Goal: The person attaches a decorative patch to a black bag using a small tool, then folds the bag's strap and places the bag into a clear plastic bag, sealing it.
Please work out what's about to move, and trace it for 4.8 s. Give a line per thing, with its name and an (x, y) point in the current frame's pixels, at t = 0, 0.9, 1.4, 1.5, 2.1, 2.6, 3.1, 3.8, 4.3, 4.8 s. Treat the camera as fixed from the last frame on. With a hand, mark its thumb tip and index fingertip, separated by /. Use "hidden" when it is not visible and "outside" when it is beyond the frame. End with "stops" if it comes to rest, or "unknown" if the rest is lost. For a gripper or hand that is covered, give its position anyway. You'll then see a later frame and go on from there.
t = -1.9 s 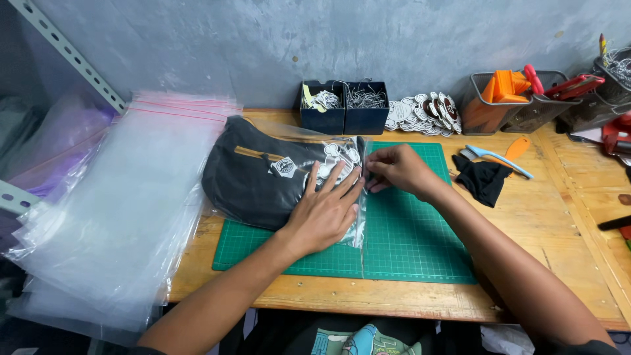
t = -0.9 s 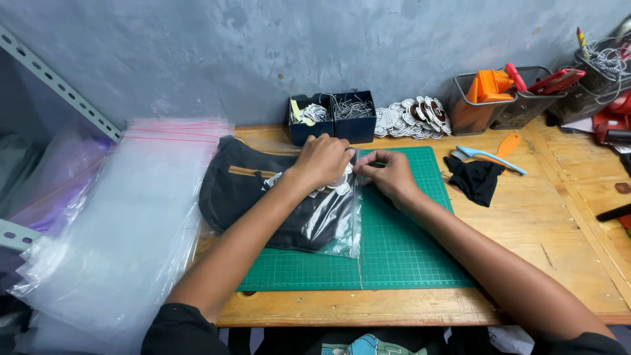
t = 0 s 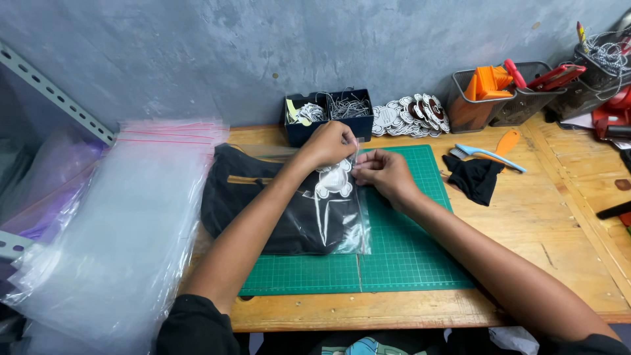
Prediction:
right hand: (352, 172)/(356, 162) (354, 190)/(358, 188) (353, 189)/(357, 190) (353, 189)/(358, 190) (353, 190)/(356, 190) (354, 190)/(359, 191) (354, 191)/(355, 190) (367, 150)/(371, 155) (363, 148)/(364, 151) (366, 144)/(364, 154)

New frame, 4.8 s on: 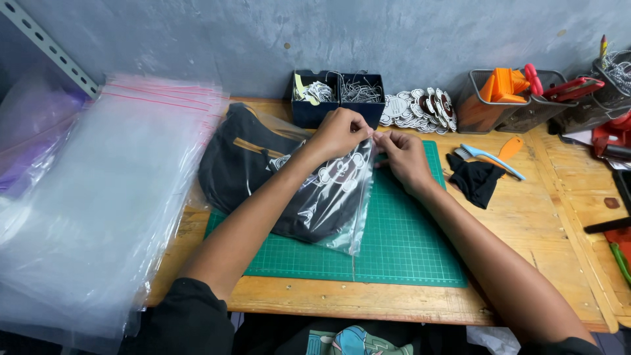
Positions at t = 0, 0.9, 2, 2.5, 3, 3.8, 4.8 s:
left hand: (368, 131)/(372, 132) (369, 135)/(370, 134) (370, 132)/(372, 132) (371, 130)/(372, 132) (371, 132)/(371, 133) (371, 129)/(370, 131) (379, 143)/(377, 117)
right hand: (376, 134)/(371, 144) (374, 136)/(372, 141) (369, 145)/(368, 147) (369, 142)/(367, 146) (367, 142)/(369, 143) (372, 135)/(373, 141) (374, 159)/(371, 162)

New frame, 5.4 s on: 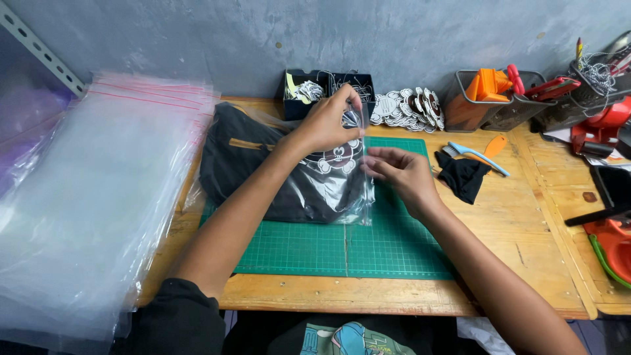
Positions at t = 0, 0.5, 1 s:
right hand: (365, 160)/(366, 151) (366, 169)/(385, 128) (369, 153)/(374, 137)

